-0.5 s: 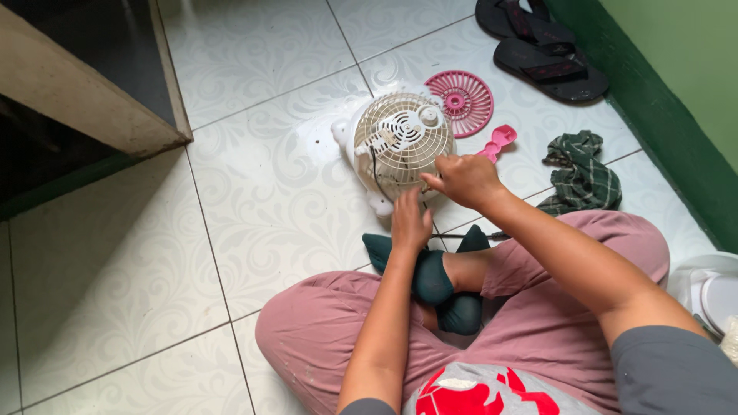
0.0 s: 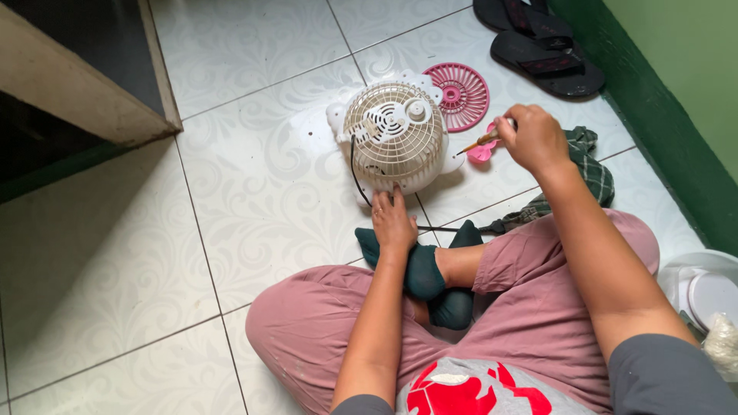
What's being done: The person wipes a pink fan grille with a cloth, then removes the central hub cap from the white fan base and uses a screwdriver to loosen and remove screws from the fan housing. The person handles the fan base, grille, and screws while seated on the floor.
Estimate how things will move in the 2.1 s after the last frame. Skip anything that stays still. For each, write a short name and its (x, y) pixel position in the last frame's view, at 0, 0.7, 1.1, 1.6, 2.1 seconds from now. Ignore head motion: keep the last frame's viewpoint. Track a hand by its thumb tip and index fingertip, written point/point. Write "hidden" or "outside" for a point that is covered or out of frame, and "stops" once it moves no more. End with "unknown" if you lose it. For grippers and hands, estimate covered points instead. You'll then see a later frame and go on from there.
small screwdriver: (484, 139) (455, 162) (453, 165) hidden hidden
left hand: (414, 219)/(395, 184) (377, 209)/(366, 173) (400, 192)/(390, 183) (415, 191)/(417, 187) (420, 209)/(399, 196)
right hand: (496, 120)/(505, 121) (461, 153)/(464, 146) (457, 154)/(462, 148) (435, 192)/(416, 186) (406, 200)/(431, 194)

